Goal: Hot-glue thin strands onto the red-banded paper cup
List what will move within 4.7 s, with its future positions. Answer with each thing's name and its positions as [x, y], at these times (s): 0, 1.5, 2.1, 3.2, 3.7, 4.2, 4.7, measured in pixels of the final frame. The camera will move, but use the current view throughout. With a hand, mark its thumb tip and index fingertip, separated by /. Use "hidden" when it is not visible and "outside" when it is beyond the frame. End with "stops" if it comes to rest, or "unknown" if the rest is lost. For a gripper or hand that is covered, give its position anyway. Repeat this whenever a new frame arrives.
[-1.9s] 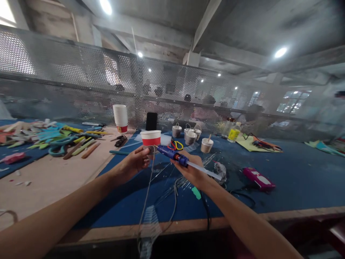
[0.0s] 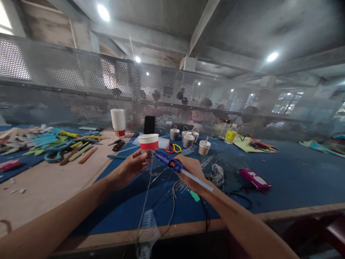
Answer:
blue hot glue gun: [169, 160] [170, 159] [170, 159] [172, 157] [172, 156] [181, 147] [179, 152]
right hand: [174, 165]/[174, 165] [174, 165]/[175, 164] [174, 165]/[176, 164] [176, 164]/[177, 162] [176, 164]/[178, 161] [175, 154]/[177, 156] [176, 157]/[181, 163]

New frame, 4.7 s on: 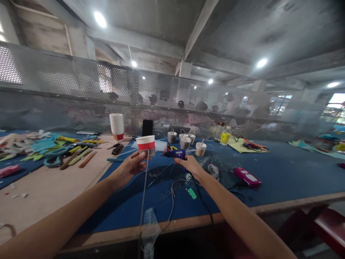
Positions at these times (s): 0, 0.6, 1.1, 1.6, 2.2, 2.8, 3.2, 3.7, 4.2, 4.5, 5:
red-banded paper cup: [146, 145] [146, 145] [147, 147] [151, 149] stops
blue hot glue gun: [176, 153] [172, 166] [170, 166] [167, 165] stops
thin gray cord: [144, 194] [145, 198] [158, 190] [155, 193] [155, 194] stops
left hand: [148, 155]/[147, 153] [148, 154]/[147, 151] [148, 154]/[149, 152] [150, 156]/[154, 154] [150, 157]/[153, 154] [150, 158]/[156, 156] stops
right hand: [174, 158]/[179, 164] [175, 160]/[180, 160] [153, 156]/[156, 159] [161, 152]/[162, 155] stops

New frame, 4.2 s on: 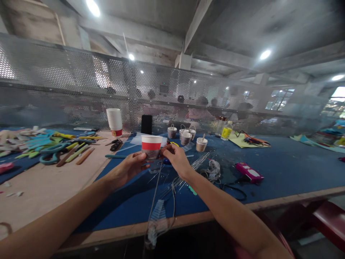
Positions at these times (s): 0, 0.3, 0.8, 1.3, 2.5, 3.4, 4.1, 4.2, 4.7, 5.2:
red-banded paper cup: [151, 146] [152, 146] [151, 146] [150, 145] [137, 138] [132, 135] [132, 136] [134, 137] [143, 140] [143, 140]
thin gray cord: [155, 191] [155, 191] [155, 193] [151, 191] [157, 189] [174, 184] [226, 149] [227, 152] [160, 175] [162, 173]
left hand: [148, 154]/[155, 152] [148, 154]/[155, 153] [147, 154]/[154, 153] [148, 153]/[153, 149] [138, 144]/[144, 143] [134, 140]/[133, 144] [135, 141]/[134, 145] [136, 142]/[135, 146] [141, 147]/[149, 147] [140, 146]/[146, 149]
right hand: [161, 149]/[162, 152] [161, 150]/[162, 152] [160, 150]/[162, 152] [160, 147]/[161, 150] [150, 170]/[147, 177] [167, 144]/[166, 154] [234, 122]/[233, 127] [225, 126]/[223, 131] [145, 153]/[150, 160] [154, 149]/[158, 158]

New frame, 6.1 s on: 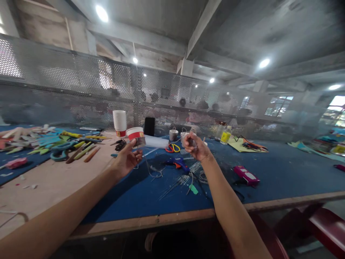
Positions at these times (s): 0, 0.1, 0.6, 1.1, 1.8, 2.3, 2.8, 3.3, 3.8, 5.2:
red-banded paper cup: [136, 137] [141, 137] [153, 145] [148, 141] [145, 138] [143, 137] [150, 142] [140, 136] hidden [146, 139]
thin gray cord: [155, 170] [157, 169] [158, 172] [155, 170] [151, 172] [157, 171] [153, 178] [152, 175] [149, 173] [148, 175]
left hand: [137, 141]/[140, 143] [140, 142]/[145, 144] [150, 150]/[157, 157] [144, 146]/[147, 148] [139, 142]/[136, 153] [141, 142]/[148, 142] [146, 146]/[150, 152] [139, 140]/[137, 148] unknown
right hand: [190, 131]/[187, 141] [178, 139]/[174, 148] [161, 161]/[158, 163] [192, 133]/[188, 143] [231, 122]/[227, 132] [174, 143]/[173, 147] [162, 160]/[159, 158] [189, 137]/[187, 144] [214, 124]/[210, 134] [177, 163]/[186, 165]

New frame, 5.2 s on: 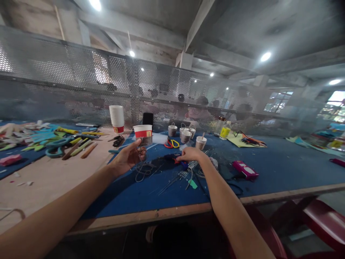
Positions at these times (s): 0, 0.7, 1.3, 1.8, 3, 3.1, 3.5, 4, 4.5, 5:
red-banded paper cup: [143, 135] [144, 136] [148, 139] stops
blue hot glue gun: [178, 159] [176, 150] [173, 140] [169, 149] stops
left hand: [142, 140]/[142, 143] [144, 144]/[146, 141] [145, 144]/[150, 144] [145, 146]/[151, 145] [147, 147]/[151, 147] [147, 147]/[151, 147] [146, 146]/[151, 146] stops

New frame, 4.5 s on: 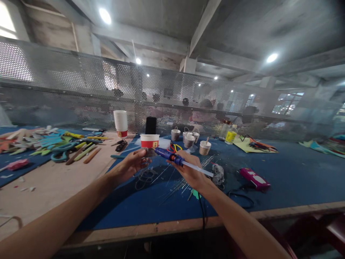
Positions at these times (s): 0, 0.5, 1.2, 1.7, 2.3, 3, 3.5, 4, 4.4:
blue hot glue gun: [170, 155] [170, 155] [170, 155] [171, 154] [179, 144] [179, 160] [181, 162] [184, 164] hidden
right hand: [170, 161]/[173, 161] [170, 161]/[174, 160] [170, 160]/[175, 161] [171, 160]/[176, 160] [174, 150]/[176, 158] [174, 163]/[187, 167] [159, 158]/[162, 158] [150, 154]/[155, 159] [160, 147]/[161, 150]

